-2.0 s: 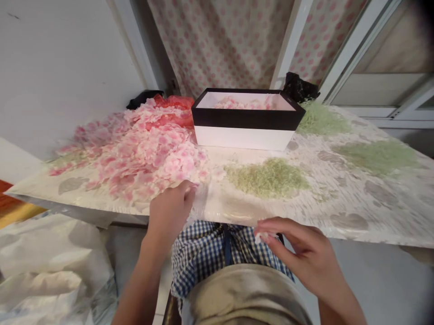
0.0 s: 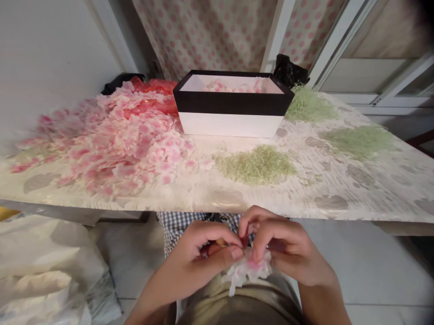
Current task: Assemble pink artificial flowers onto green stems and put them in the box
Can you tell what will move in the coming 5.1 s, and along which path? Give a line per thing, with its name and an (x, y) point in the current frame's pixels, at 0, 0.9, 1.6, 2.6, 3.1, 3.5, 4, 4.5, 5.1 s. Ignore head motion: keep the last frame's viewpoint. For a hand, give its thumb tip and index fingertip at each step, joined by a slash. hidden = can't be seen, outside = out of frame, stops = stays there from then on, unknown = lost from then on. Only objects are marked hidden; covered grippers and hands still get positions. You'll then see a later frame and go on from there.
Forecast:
green stem with pink blossoms: (237, 274) (234, 287) (253, 244) (275, 243) (258, 238) (242, 269) hidden hidden hidden
pink fabric flower: (258, 265) (254, 264) (262, 217) (263, 212) (262, 213) (257, 244) hidden hidden hidden
left hand: (243, 248)/(243, 265) (243, 256)/(243, 273) (225, 214)/(233, 225) (237, 228)/(251, 221) (245, 239)/(255, 230) (226, 241)/(221, 246) (175, 173)/(178, 170) (183, 160)/(185, 166) (182, 160)/(184, 160)
right hand: (257, 258)/(256, 270) (247, 260)/(251, 265) (262, 217)/(263, 219) (262, 212)/(264, 215) (259, 213)/(262, 214) (253, 239)/(254, 244) (284, 177)/(284, 177) (293, 183)/(285, 183) (296, 179)/(287, 175)

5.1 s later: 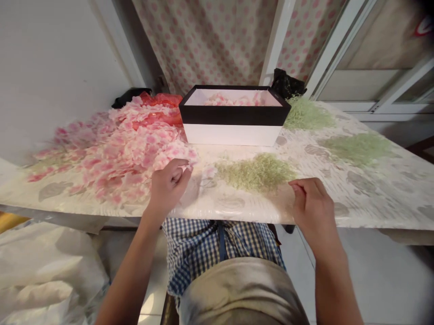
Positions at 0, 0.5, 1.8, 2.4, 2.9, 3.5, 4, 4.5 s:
pink fabric flower: (188, 168) (242, 232) (241, 230) (257, 229) (244, 235) (244, 238) (258, 239) (261, 260)
pink fabric petal layer: hidden hidden hidden (178, 167) (221, 200) (245, 228) (257, 236) hidden
green stem with pink blossoms: hidden hidden hidden hidden hidden hidden (224, 252) (238, 271)
left hand: (188, 169)/(189, 169) (224, 219)/(240, 218) (238, 234)/(241, 241) (181, 169)/(175, 168) (214, 202)/(210, 213) (236, 239)/(241, 246) (222, 235)/(233, 227) (223, 260)/(239, 265)
right hand: (297, 186)/(288, 183) (280, 211)/(274, 212) (244, 237)/(248, 242) (257, 227)/(252, 227) (244, 228)/(242, 234) (248, 242)/(253, 248) (258, 233)/(258, 240) (259, 249)/(258, 265)

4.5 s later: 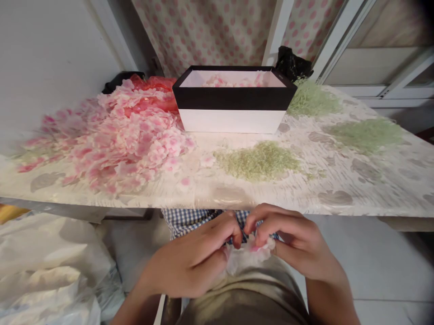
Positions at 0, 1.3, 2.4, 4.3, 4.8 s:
pink fabric flower: (260, 249) (266, 273) (257, 263) hidden hidden
green stem with pink blossoms: (235, 260) (227, 257) (226, 259) hidden hidden
pink fabric flower: (207, 161) (207, 161) (207, 161) (207, 161) (197, 152)
left hand: (220, 249)/(237, 255) (231, 208)/(234, 226) (248, 257)/(256, 272) (191, 159)/(194, 157) (203, 155)/(203, 147)
right hand: (258, 238)/(256, 255) (274, 274)/(268, 277) (256, 249)/(257, 268) (311, 165)/(306, 165) (314, 167)/(308, 163)

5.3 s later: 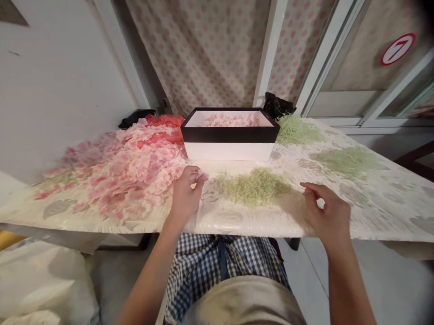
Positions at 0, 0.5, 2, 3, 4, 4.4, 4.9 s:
pink fabric flower: (202, 177) (230, 193) (261, 243) (242, 249) (252, 239) (254, 236) (257, 279)
pink fabric petal layer: hidden hidden (188, 207) (239, 242) hidden hidden hidden
green stem with pink blossoms: hidden hidden hidden hidden (216, 195) (222, 198) (250, 269)
left hand: (204, 176)/(203, 172) (222, 199)/(235, 201) (189, 208)/(188, 209) (237, 244)/(240, 248) (213, 194)/(217, 195) (220, 200)/(223, 201) (248, 266)/(254, 271)
right hand: (309, 191)/(300, 186) (286, 211)/(281, 205) (263, 239)/(256, 242) (245, 252)/(248, 259) (254, 237)/(248, 239) (256, 239)/(251, 233) (262, 261)/(252, 279)

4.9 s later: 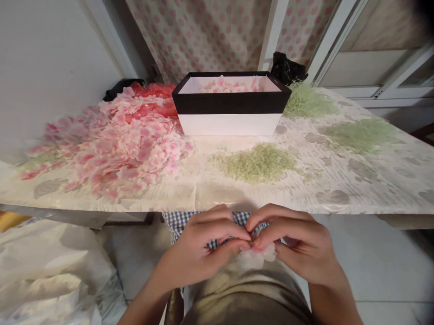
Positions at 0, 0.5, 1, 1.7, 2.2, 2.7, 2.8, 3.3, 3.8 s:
green stem with pink blossoms: (250, 244) (246, 246) (231, 173) (219, 161) stops
pink fabric flower: hidden hidden hidden hidden (146, 147) (171, 141) (172, 138) (191, 156) (238, 185)
left hand: (248, 242)/(254, 246) (245, 244)/(247, 256) (221, 182)/(228, 178) (157, 165)/(158, 166) (151, 150)/(150, 149) (174, 146)/(172, 148) (172, 143)/(170, 149) (192, 155)/(191, 158) (238, 187)/(236, 194)
right hand: (262, 236)/(253, 255) (253, 239)/(251, 257) (267, 181)/(266, 173) (281, 170)/(278, 170) (282, 172)/(279, 167) (281, 171)/(279, 168) (281, 171)/(279, 168) (281, 170)/(276, 170) (263, 200)/(265, 202)

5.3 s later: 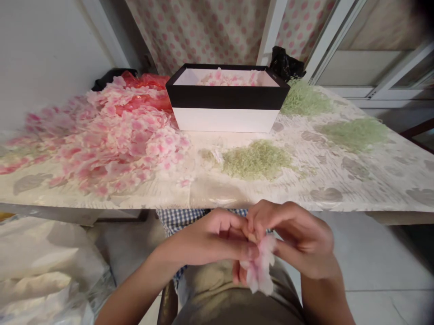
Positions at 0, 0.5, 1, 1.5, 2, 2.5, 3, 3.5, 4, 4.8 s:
green stem with pink blossoms: (216, 157) (216, 157) (216, 157) (216, 157) (217, 157) (243, 191) (245, 198) (255, 197) (243, 218) (230, 268)
pink fabric flower: (260, 264) (255, 231) (251, 226) (256, 217) (262, 213) (269, 207) (264, 214) (264, 210) (261, 212) (257, 258)
left hand: (264, 254)/(259, 255) (248, 223)/(250, 229) (247, 221)/(250, 229) (235, 212)/(241, 215) (214, 159)/(218, 162) (242, 199)/(238, 209) (239, 203)/(242, 212) (221, 207)/(238, 197) (235, 223)/(247, 222) (243, 249)/(241, 263)
right hand: (266, 239)/(266, 230) (266, 235)/(258, 244) (258, 230)/(260, 238) (259, 219)/(249, 213) (265, 213)/(258, 210) (266, 208)/(267, 202) (258, 217)/(258, 214) (261, 211)/(259, 209) (260, 213)/(258, 210) (255, 241)/(253, 260)

